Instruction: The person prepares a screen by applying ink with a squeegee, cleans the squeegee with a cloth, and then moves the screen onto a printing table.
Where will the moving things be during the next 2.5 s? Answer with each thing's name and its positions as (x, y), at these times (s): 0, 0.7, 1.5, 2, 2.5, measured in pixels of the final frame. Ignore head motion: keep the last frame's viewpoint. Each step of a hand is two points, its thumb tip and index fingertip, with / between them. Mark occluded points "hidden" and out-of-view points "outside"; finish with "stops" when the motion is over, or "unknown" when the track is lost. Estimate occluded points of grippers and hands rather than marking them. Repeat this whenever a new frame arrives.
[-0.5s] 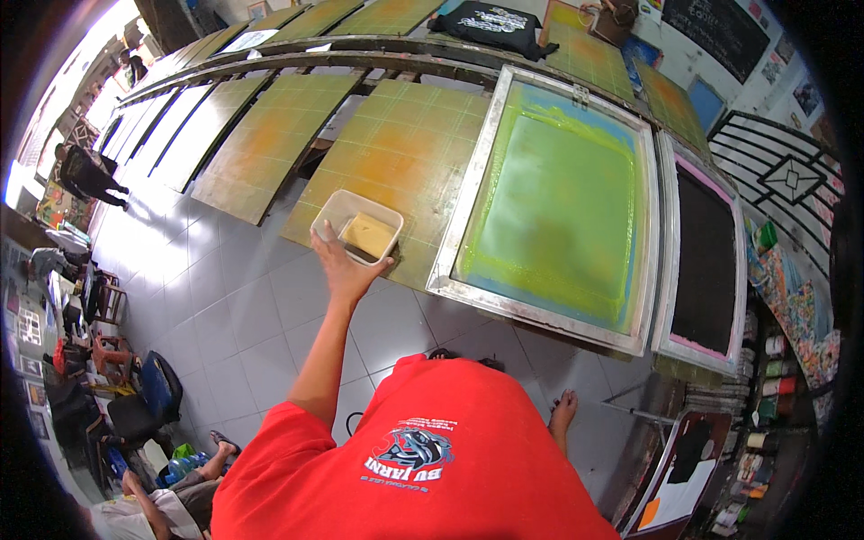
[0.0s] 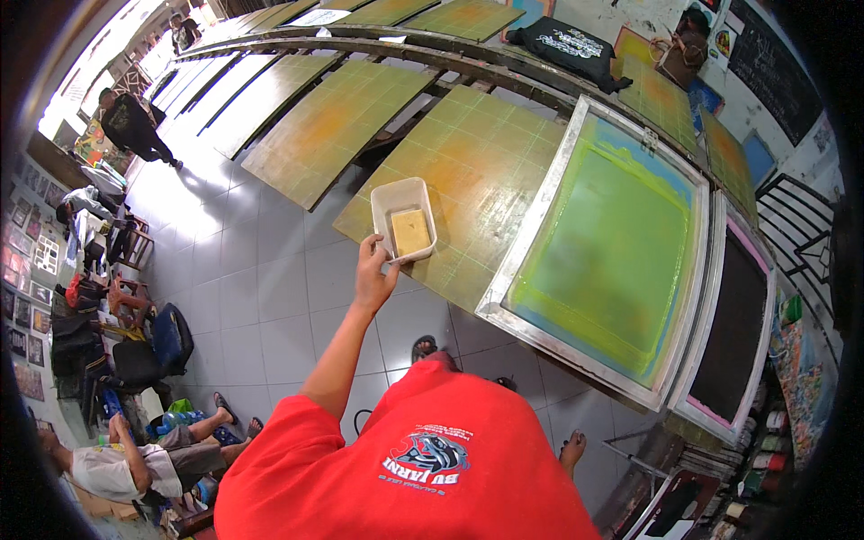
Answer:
translucent plastic tub with yellow sponge: (404, 220) (294, 143) hidden hidden hidden
left hand: (400, 261)/(388, 260) (293, 164)/(288, 158) (481, 432)/(497, 429) (508, 524)/(520, 522) (612, 527)/(627, 526)
right hand: (575, 432)/(580, 434) (459, 415)/(471, 419) (417, 489)/(420, 490) (371, 511)/(366, 511) (428, 522)/(423, 518)

